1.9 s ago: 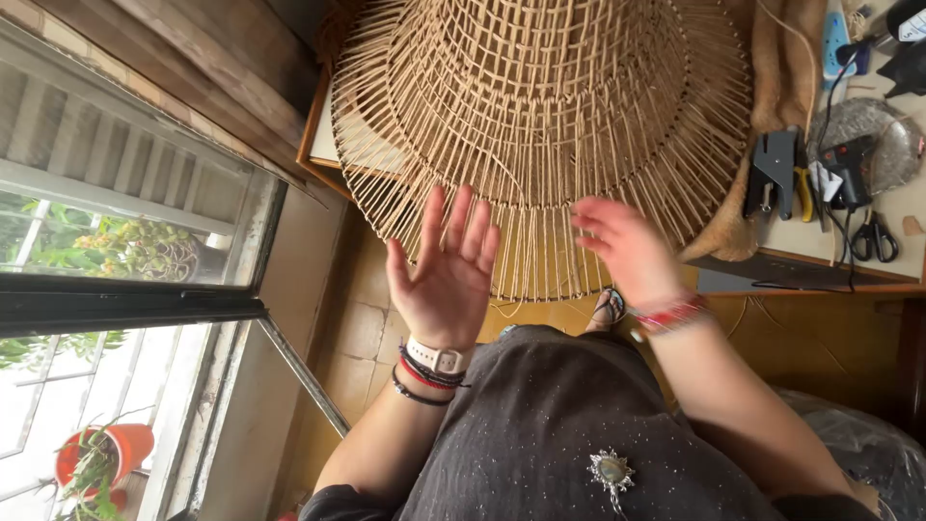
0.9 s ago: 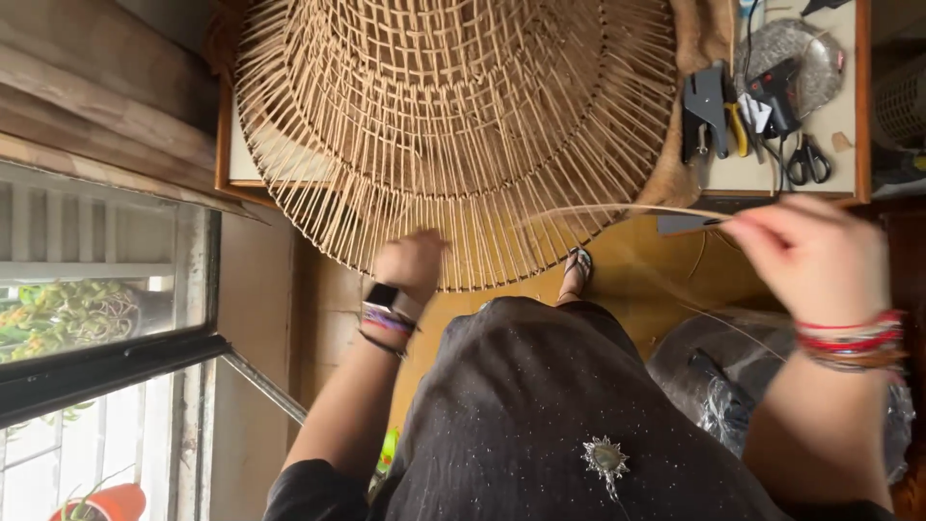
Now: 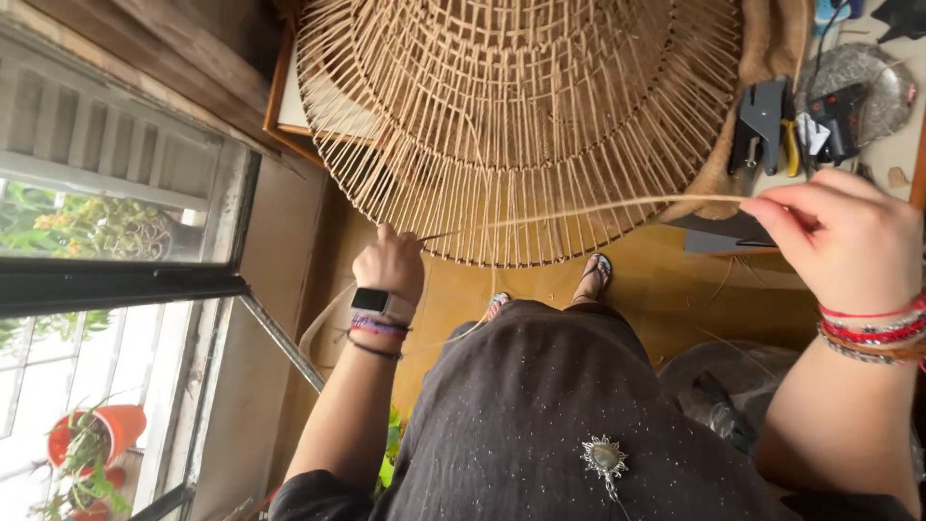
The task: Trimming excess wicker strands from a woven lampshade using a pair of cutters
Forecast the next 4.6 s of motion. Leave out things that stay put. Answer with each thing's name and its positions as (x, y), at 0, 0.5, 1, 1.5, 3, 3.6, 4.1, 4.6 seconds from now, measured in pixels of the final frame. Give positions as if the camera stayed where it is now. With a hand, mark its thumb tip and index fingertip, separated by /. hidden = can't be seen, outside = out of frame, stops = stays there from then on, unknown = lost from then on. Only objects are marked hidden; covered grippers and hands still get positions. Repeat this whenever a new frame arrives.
yellow and black pliers: (794, 145) (794, 145) (794, 145) (794, 145) (794, 145) (772, 140) (777, 138) (837, 94)
long wicker strand: (593, 208) (603, 201) (622, 218) (781, 241) outside (891, 94) (919, 55) outside
left hand: (405, 249)/(411, 252) (427, 234)/(427, 226) (462, 251)/(451, 232) (578, 237)/(613, 187) (827, 182)/(863, 126) (803, 151)/(776, 163) (819, 127)/(806, 146) (811, 129)/(835, 122)
right hand: (743, 194)/(764, 198) (742, 230)/(760, 232) (736, 237)/(742, 238) (755, 272)/(766, 269) outside (767, 162)/(773, 158) (771, 157)/(783, 156) (828, 108)/(847, 114)

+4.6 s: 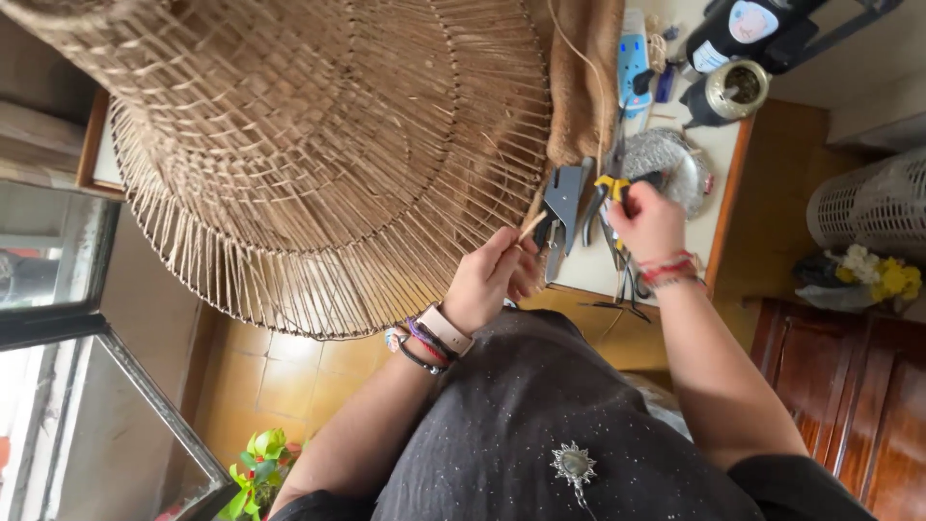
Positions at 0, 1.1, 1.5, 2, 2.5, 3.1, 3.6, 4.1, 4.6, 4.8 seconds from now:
yellow and black pliers: (611, 191) (277, 271) (271, 275) (277, 264) (306, 282) (304, 266) (329, 259) (350, 269) (334, 269) (334, 260)
long wicker strand: (530, 227) (200, 227) (225, 220) (229, 220) (253, 241) (251, 230) (262, 232) (212, 247) stops
left hand: (517, 255)/(539, 250) (198, 235)/(202, 233) (223, 226)/(217, 230) (221, 223)/(221, 221) (253, 242)/(250, 242) (256, 234)/(247, 238) (273, 251)/(238, 231) (277, 242)/(276, 248) (280, 236)/(279, 244) (285, 240)/(278, 241)
right hand: (607, 203)/(621, 210) (286, 304)/(269, 287) (286, 315)/(272, 299) (288, 301)/(284, 287) (320, 318)/(321, 303) (325, 298)/(314, 285) (356, 284)/(354, 269) (367, 302)/(368, 283) (357, 305)/(352, 293) (352, 294)/(362, 289)

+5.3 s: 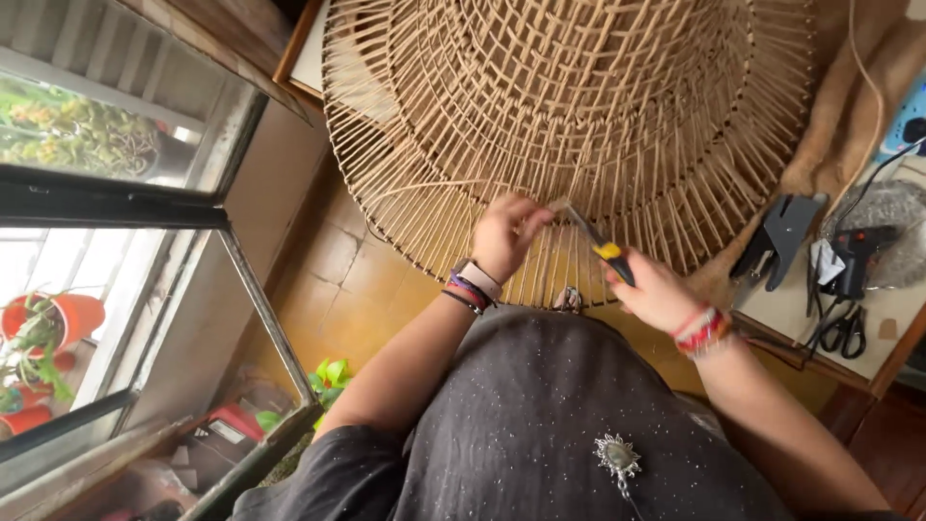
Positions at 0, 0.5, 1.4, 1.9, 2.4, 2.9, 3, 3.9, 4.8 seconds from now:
yellow and black pliers: (606, 250) (587, 228) (616, 237) (611, 223) (691, 254) (653, 224) (658, 226) (726, 255) (520, 248)
long wicker strand: (456, 182) (449, 185) (460, 184) (460, 183) (624, 223) (470, 185) (468, 186) (650, 202) (669, 185)
left hand: (550, 216)/(542, 220) (541, 203)/(525, 210) (568, 214)/(555, 219) (571, 213)/(552, 217) (617, 232)/(601, 216) (593, 204)/(584, 215) (593, 204)/(584, 214) (622, 247)/(614, 229) (520, 244)/(538, 221)
right hand: (611, 288)/(611, 263) (606, 260)/(594, 258) (645, 272)/(618, 256) (638, 255)/(616, 229) (708, 276)/(703, 250) (684, 259)/(652, 248) (689, 260)/(654, 249) (741, 286)/(745, 247) (728, 191)/(741, 185)

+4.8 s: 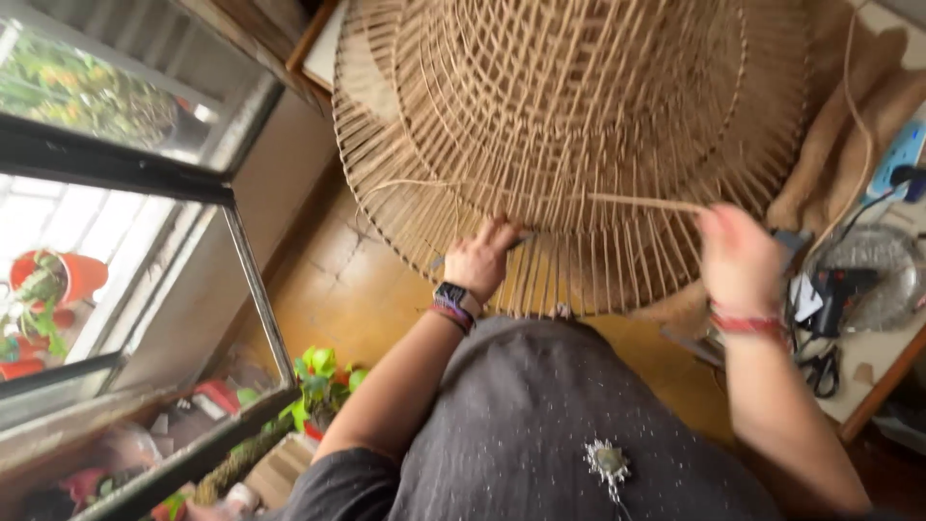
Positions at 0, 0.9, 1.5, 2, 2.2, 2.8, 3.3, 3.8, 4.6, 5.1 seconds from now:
long wicker strand: (644, 201) (660, 184) (594, 188) (647, 188) (581, 195) (651, 191) (645, 187) (594, 193) (592, 192) (599, 186)
left hand: (500, 246)/(519, 225) (495, 249)/(516, 227) (505, 243)/(520, 224) (487, 246)/(518, 224) (490, 247)/(512, 223) (493, 252)/(517, 228) (497, 250)/(514, 225) (496, 248)/(520, 210) (491, 259)/(524, 199) (487, 255)/(518, 191)
right hand: (698, 212)/(712, 207) (717, 211)/(727, 207) (600, 188)/(605, 186) (720, 189)/(727, 190) (603, 187)/(602, 213) (720, 195)/(720, 200) (701, 196)/(699, 200) (607, 192)/(607, 219) (595, 193)/(598, 194) (611, 186)/(616, 187)

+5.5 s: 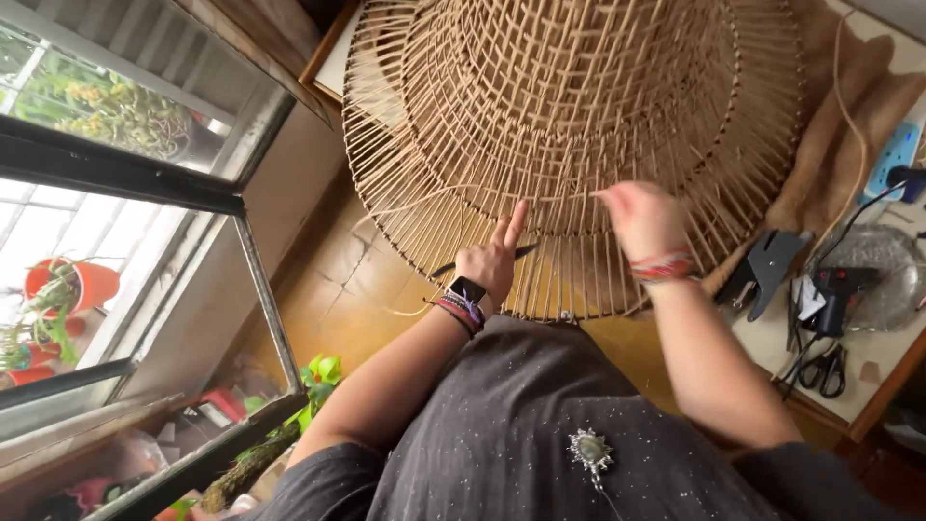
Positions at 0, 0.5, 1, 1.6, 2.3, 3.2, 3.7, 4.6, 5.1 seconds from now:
yellow and black pliers: (499, 258) (494, 260) (500, 261) (500, 260) (498, 261) (495, 262) (498, 265) (477, 232) (480, 226)
long wicker strand: (590, 194) (637, 191) (637, 192) (597, 197) (601, 202) (583, 199) (594, 202) (601, 199) (606, 199)
left hand: (495, 265)/(523, 204) (497, 262)/(521, 205) (495, 266)/(521, 207) (491, 266)/(524, 208) (497, 266)/(521, 208) (500, 268)/(518, 215) (504, 266)/(517, 217) (485, 221)/(483, 178) (489, 219)/(484, 174)
right hand: (594, 192)/(605, 192) (686, 189)/(695, 186) (685, 199)/(691, 202) (603, 196)/(609, 194) (609, 203)/(611, 201) (583, 208)/(593, 208) (606, 205)/(612, 215) (607, 195)/(633, 218) (621, 192)/(640, 214)

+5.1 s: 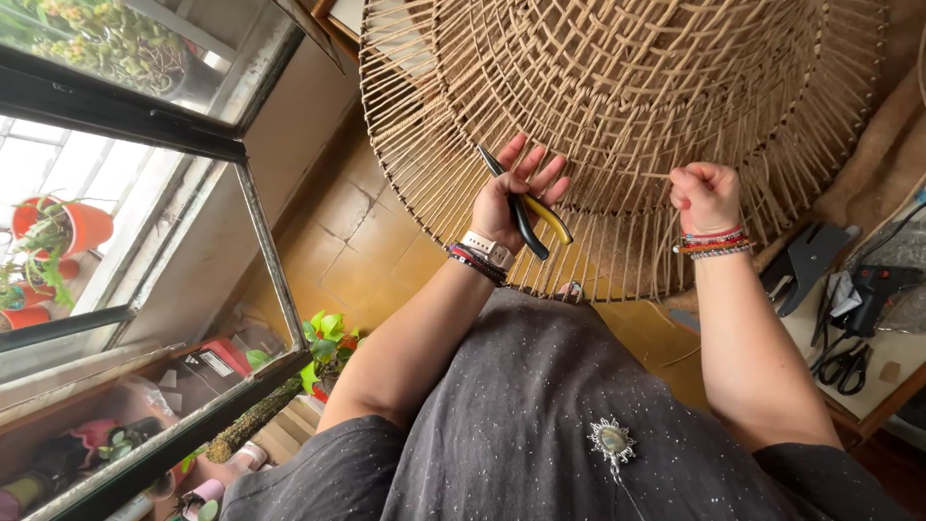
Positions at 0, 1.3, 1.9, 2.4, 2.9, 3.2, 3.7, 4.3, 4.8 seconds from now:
woven wicker lampshade: (619, 80) (619, 80) (623, 49) (654, 3) (610, 64) (613, 90) (597, 79) stops
yellow and black pliers: (517, 197) (569, 218) (474, 227) (429, 132) (416, 57) (404, 45) (472, 234) (500, 292) (409, 214)
long wicker strand: (654, 175) (659, 165) (647, 176) (647, 176) (647, 176) (647, 176) (483, 173) (546, 311) (486, 244)
left hand: (528, 190)/(525, 138) (585, 212)/(575, 163) (488, 224)/(472, 186) (450, 136)/(451, 90) (432, 54)/(444, 20) (403, 65)/(417, 14) (488, 242)/(512, 210) (516, 310)/(511, 297) (409, 215)/(424, 208)
right hand: (671, 168)/(689, 195) (666, 157)/(693, 185) (701, 8)/outside outside outside (523, 78)/(534, 50) (506, 247)/(501, 243) (565, 324)/(568, 320) (540, 285)/(542, 277)

